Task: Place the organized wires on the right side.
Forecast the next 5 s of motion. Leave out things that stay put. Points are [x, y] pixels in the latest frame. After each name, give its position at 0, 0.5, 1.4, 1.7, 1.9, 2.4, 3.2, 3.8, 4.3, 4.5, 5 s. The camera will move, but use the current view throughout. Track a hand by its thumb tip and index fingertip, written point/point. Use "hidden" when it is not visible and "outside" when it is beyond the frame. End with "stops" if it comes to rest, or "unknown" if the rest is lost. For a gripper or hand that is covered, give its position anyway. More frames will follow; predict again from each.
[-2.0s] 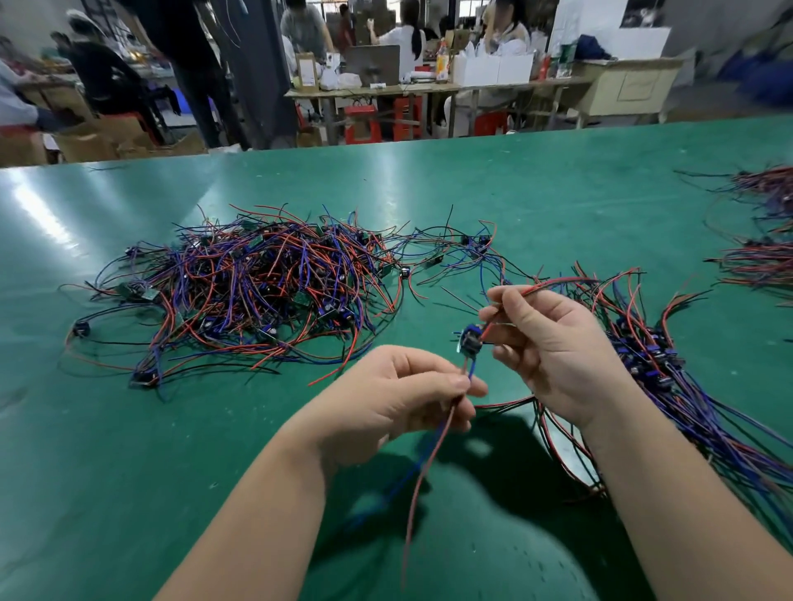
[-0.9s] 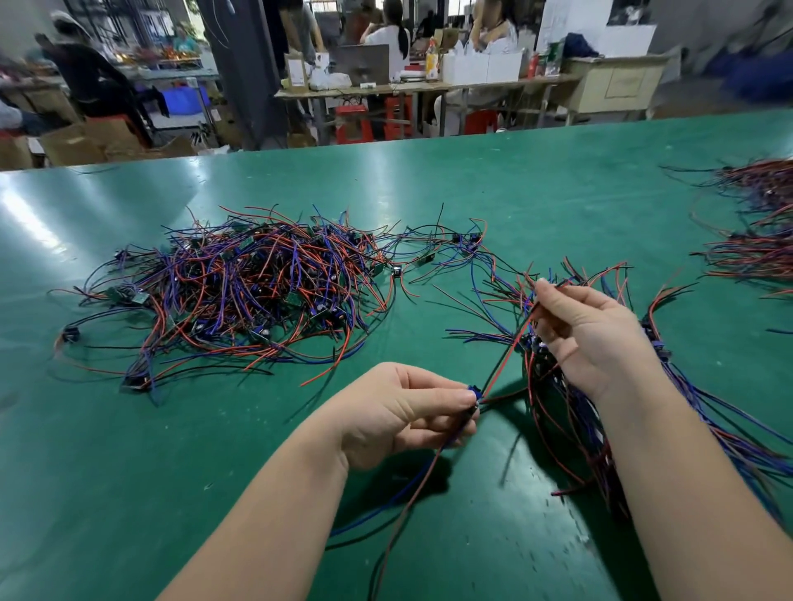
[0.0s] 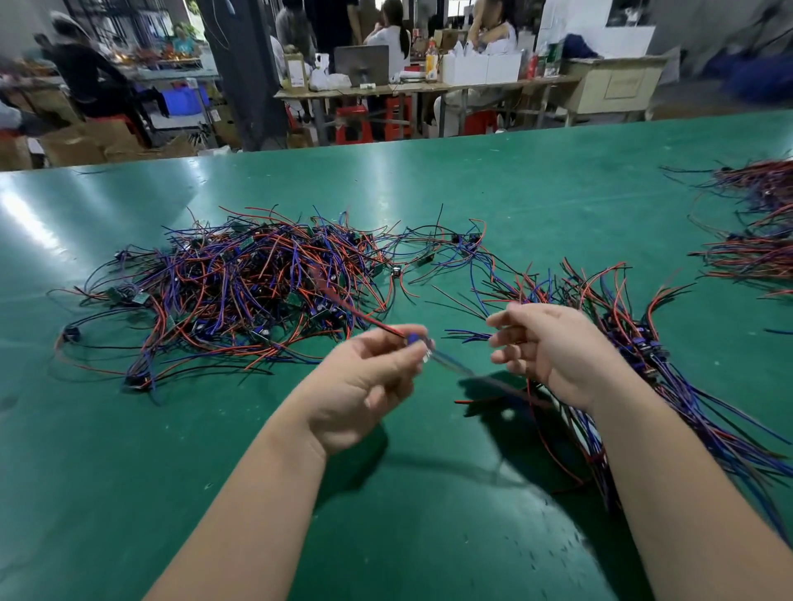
small circuit module with colored wires: [419, 344] [331, 281] [479, 387] [506, 435] [502, 439] [447, 367] [594, 298] [619, 337] hidden hidden hidden
small circuit module with colored wires: hidden hidden hidden hidden hidden hidden hidden hidden [389, 363] [450, 358] [433, 341]
left hand: [425, 355]/[430, 336] [345, 288]/[325, 273] [488, 382]/[484, 386] [515, 433]/[510, 441] [511, 437]/[504, 441] [452, 358]/[450, 367] [297, 279]/[320, 272] [347, 353]/[320, 347] [401, 359]/[409, 350] [476, 428]/[487, 414] [420, 325]/[438, 320]
right hand: [506, 305]/[489, 324] [484, 321]/[480, 319] [466, 340]/[476, 339] [520, 291]/[536, 296] [528, 285]/[546, 297] [623, 279]/[622, 268] [585, 294]/[584, 279] [626, 326]/[619, 318] [537, 303]/[526, 300] [452, 344]/[439, 342] [444, 350]/[453, 347]

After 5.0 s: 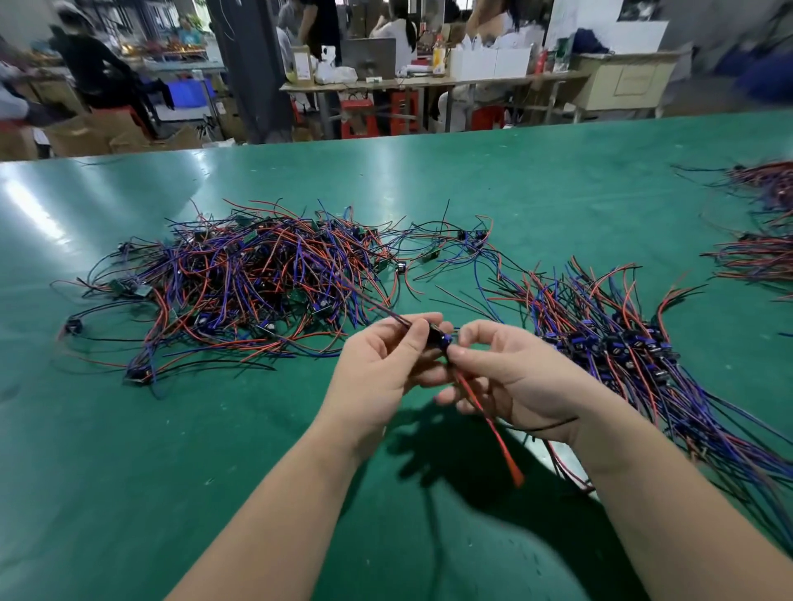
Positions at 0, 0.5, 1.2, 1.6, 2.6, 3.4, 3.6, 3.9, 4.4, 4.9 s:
small circuit module with colored wires: [439, 340] [452, 374] [476, 433] [432, 334] [465, 368] [480, 402] [494, 438] [480, 448] [449, 376] [558, 291]
left hand: [425, 323]/[444, 319] [453, 351]/[452, 335] [500, 432]/[515, 414] [429, 331]/[421, 315] [473, 369]/[472, 370] [490, 413]/[496, 419] [505, 454]/[502, 453] [491, 464]/[485, 460] [456, 368]/[455, 374] [368, 332]/[371, 334]
right hand: [449, 350]/[459, 347] [454, 349]/[442, 354] [539, 275]/[528, 286] [498, 339]/[485, 331] [455, 345]/[458, 337] [488, 324]/[503, 320] [524, 299]/[542, 300] [533, 296]/[554, 310] [470, 336]/[477, 312] [549, 299]/[551, 270]

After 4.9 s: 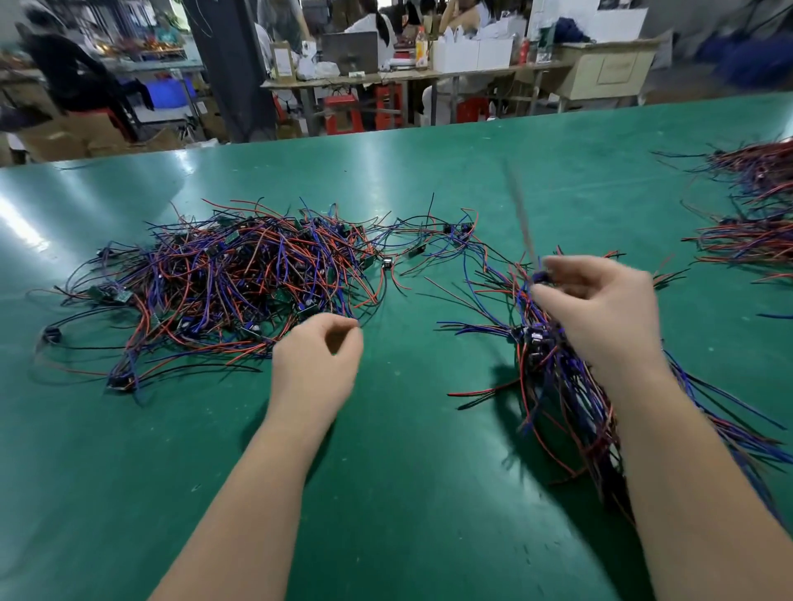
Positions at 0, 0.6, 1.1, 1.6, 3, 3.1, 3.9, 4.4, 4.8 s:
small circuit module with colored wires: [541, 280] [586, 311] hidden hidden hidden hidden hidden hidden hidden
small circuit module with colored wires: hidden hidden hidden [393, 323] [347, 85] [312, 136] [334, 287] [430, 366] [449, 342]
left hand: [354, 328]/[358, 330] [305, 343]/[310, 334] [321, 323]/[318, 327] [479, 393]/[464, 404] [342, 289]/[374, 290] [321, 266]/[371, 273] [323, 275]/[345, 264] [456, 373]/[411, 307] [451, 372]/[451, 368]
right hand: [533, 289]/[534, 260] [581, 297]/[572, 295] [519, 300]/[504, 292] [447, 323]/[437, 327] [406, 97]/[394, 97] [396, 180]/[381, 175] [470, 338]/[450, 344] [433, 352]/[419, 357] [454, 322]/[454, 321]

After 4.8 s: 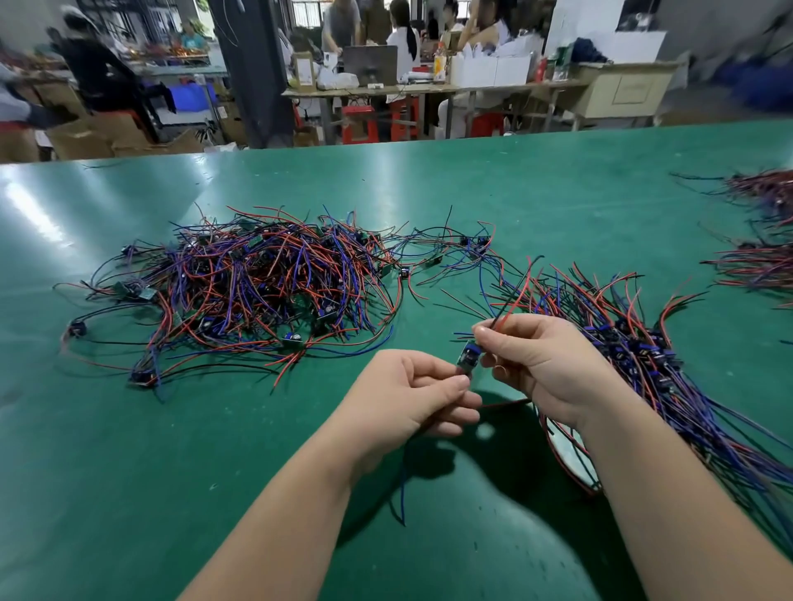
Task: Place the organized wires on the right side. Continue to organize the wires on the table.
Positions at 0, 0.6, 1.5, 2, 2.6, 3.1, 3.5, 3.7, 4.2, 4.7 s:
small circuit module with colored wires: [470, 356] [476, 354] [478, 184] [470, 215] stops
small circuit module with colored wires: [292, 338] [292, 338] [292, 338] [290, 343] [299, 305] [301, 301] [391, 317] [445, 364] [452, 390] [469, 442]
left hand: [468, 385]/[468, 381] [480, 387]/[488, 409] [369, 315]/[365, 295] [311, 357]/[307, 324] [327, 334]/[303, 300] [336, 330]/[332, 331] [377, 292]/[397, 287] [436, 331]/[463, 332] [470, 390]/[462, 390] [490, 440]/[480, 435]
right hand: [474, 335]/[474, 334] [481, 325]/[484, 328] [468, 195]/[484, 176] [478, 262]/[481, 243] [460, 364]/[443, 357] [468, 361]/[451, 355] [447, 347]/[435, 340] [459, 337]/[429, 341] [439, 370]/[446, 373] [517, 302]/[531, 303]

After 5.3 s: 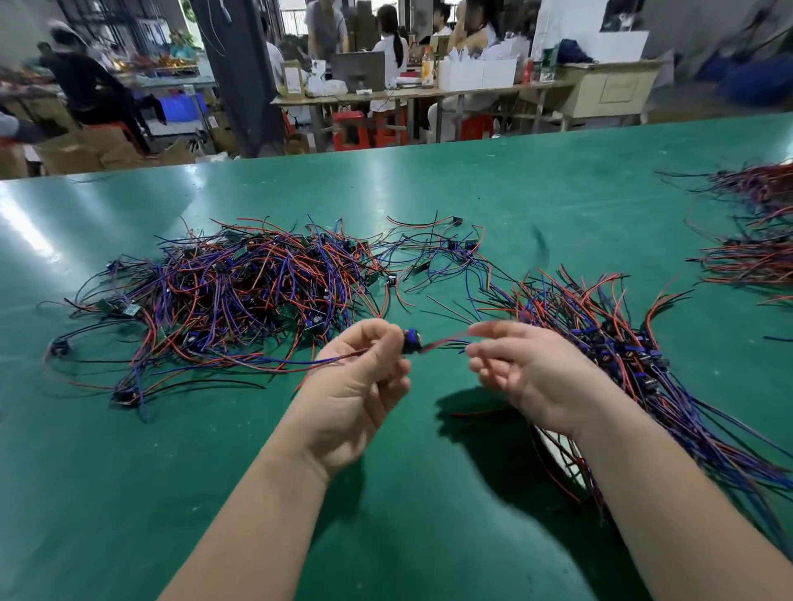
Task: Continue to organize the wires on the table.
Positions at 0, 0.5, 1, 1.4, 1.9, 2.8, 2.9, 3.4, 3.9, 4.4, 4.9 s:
small circuit module with colored wires: [410, 341] [460, 349] [471, 466] [450, 480] [429, 371] hidden hidden hidden hidden hidden hidden
loose red wire: [312, 378] [312, 378] [312, 378] [312, 378] [312, 378] [314, 360] [316, 360] [370, 380] [382, 349] [370, 287] hidden
left hand: [407, 340]/[394, 341] [430, 384]/[445, 365] [483, 456]/[481, 454] [463, 468]/[463, 463] [424, 358]/[435, 378] [309, 357]/[306, 365] [308, 359]/[303, 373] [362, 401]/[339, 412] [386, 367]/[390, 374] [330, 351]/[341, 348] [330, 363]/[334, 369]
right hand: [471, 349]/[467, 334] [462, 333]/[461, 334] [495, 313]/[502, 317] [505, 302]/[517, 318] [417, 385]/[419, 369] [533, 324]/[520, 314] [524, 318]/[510, 312] [439, 358]/[464, 383] [382, 365]/[384, 372] [385, 267]/[386, 270] [330, 311]/[331, 309]

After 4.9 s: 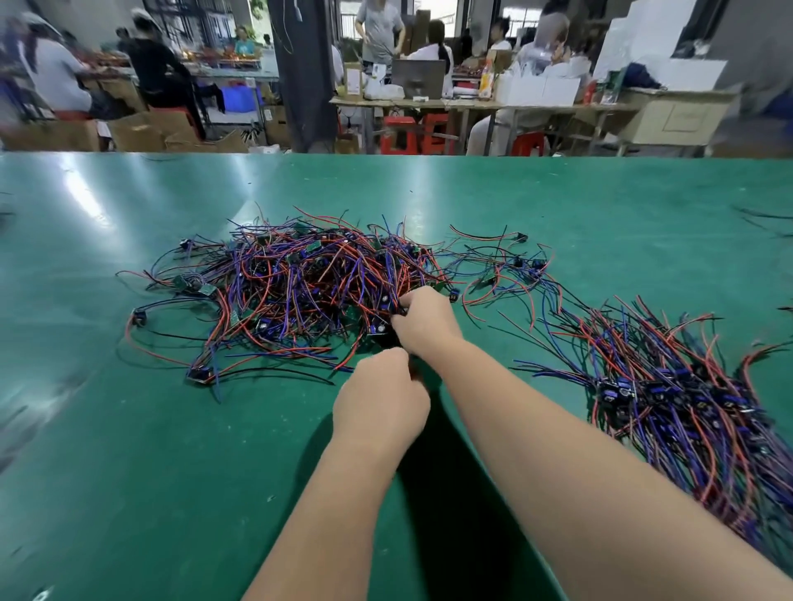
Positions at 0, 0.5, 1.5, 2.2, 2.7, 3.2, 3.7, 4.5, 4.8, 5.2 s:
small circuit module with colored wires: hidden hidden [469, 337] [542, 392] [547, 416] [524, 418] [539, 454] [507, 352] [499, 348] [579, 376]
left hand: [406, 368]/[407, 375] [389, 335]/[396, 325] [496, 336]/[497, 350] [580, 428]/[562, 415] [568, 410]/[562, 429] [550, 413]/[538, 415] [558, 457]/[575, 457] [515, 357]/[498, 322] [526, 362]/[519, 339] [537, 422]/[584, 381]
right hand: [398, 315]/[398, 313] [373, 430]/[369, 417] [442, 519]/[418, 522] [549, 377]/[528, 380] [537, 393]/[539, 391] [535, 366]/[544, 375] [611, 320]/[613, 326] [501, 418]/[506, 379] [517, 387]/[526, 377] [571, 341]/[562, 330]

